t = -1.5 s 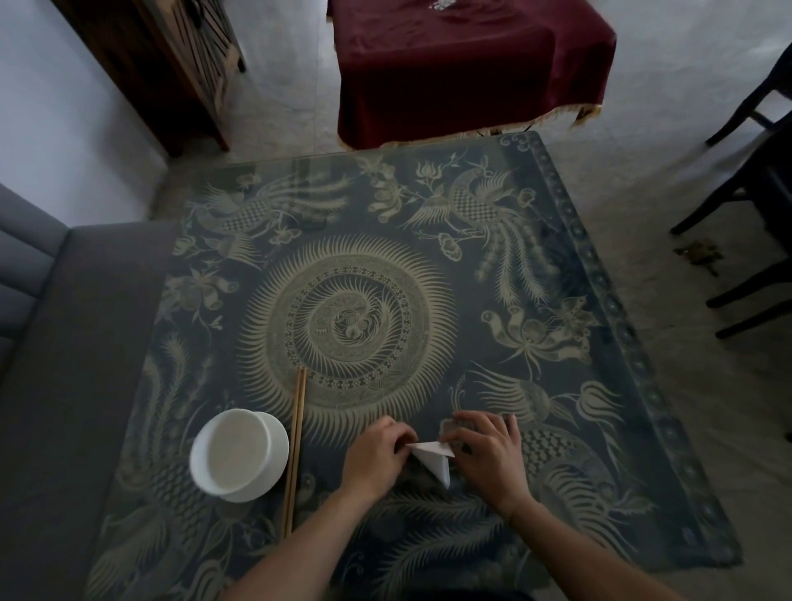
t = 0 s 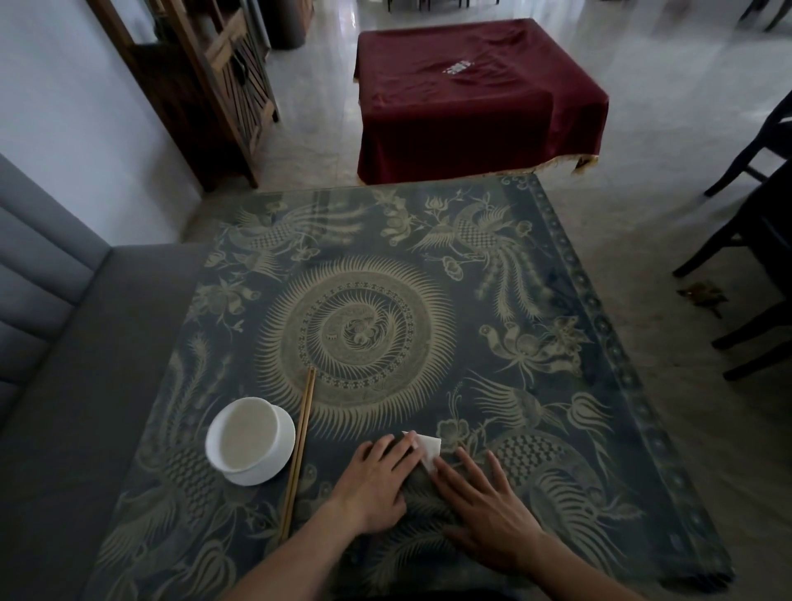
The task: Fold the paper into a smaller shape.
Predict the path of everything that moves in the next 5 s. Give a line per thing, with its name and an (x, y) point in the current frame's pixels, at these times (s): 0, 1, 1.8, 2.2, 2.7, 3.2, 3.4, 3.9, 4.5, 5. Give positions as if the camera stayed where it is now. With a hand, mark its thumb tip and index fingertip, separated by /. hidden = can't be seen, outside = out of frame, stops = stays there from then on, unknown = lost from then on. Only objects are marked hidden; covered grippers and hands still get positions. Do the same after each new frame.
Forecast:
left hand: (403, 494)/(416, 440) (410, 504)/(421, 444) (422, 495)/(426, 435) (420, 499)/(427, 438) (416, 504)/(436, 451) (409, 516)/(424, 450) (410, 515)/(426, 452) (405, 521)/(431, 466) (407, 437)/(403, 430) (403, 437)/(401, 434)
right hand: (446, 530)/(444, 479) (452, 508)/(437, 463) (441, 498)/(443, 450) (449, 504)/(433, 460) (457, 520)/(431, 474) (455, 517)/(432, 464) (456, 520)/(431, 469) (457, 521)/(425, 481) (425, 452)/(432, 438) (424, 446)/(427, 442)

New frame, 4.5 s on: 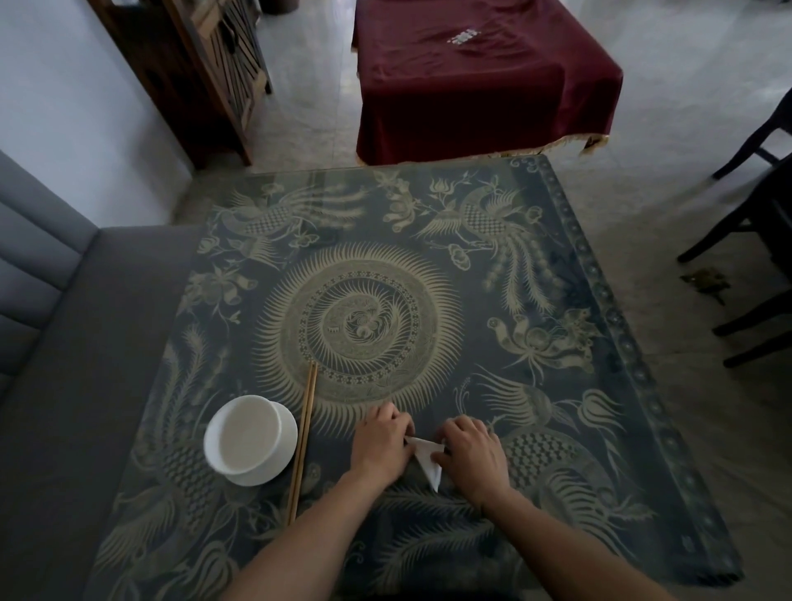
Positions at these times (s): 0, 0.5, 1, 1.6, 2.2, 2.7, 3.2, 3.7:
folded white paper napkin: (428, 459) (424, 459) (380, 430) (334, 454) (325, 445) (323, 442) (321, 452) (319, 450)
left hand: (413, 436)/(410, 429) (409, 438)/(408, 434) (370, 441)/(368, 430) (328, 460)/(325, 458) (314, 447)/(310, 452) (320, 460)/(317, 456) (347, 509)/(334, 478) (342, 496)/(330, 471)
right hand: (432, 452)/(439, 437) (431, 446)/(434, 442) (389, 434)/(392, 435) (342, 456)/(345, 457) (336, 448)/(338, 446) (332, 441)/(339, 436) (339, 464)/(331, 438) (341, 465)/(329, 432)

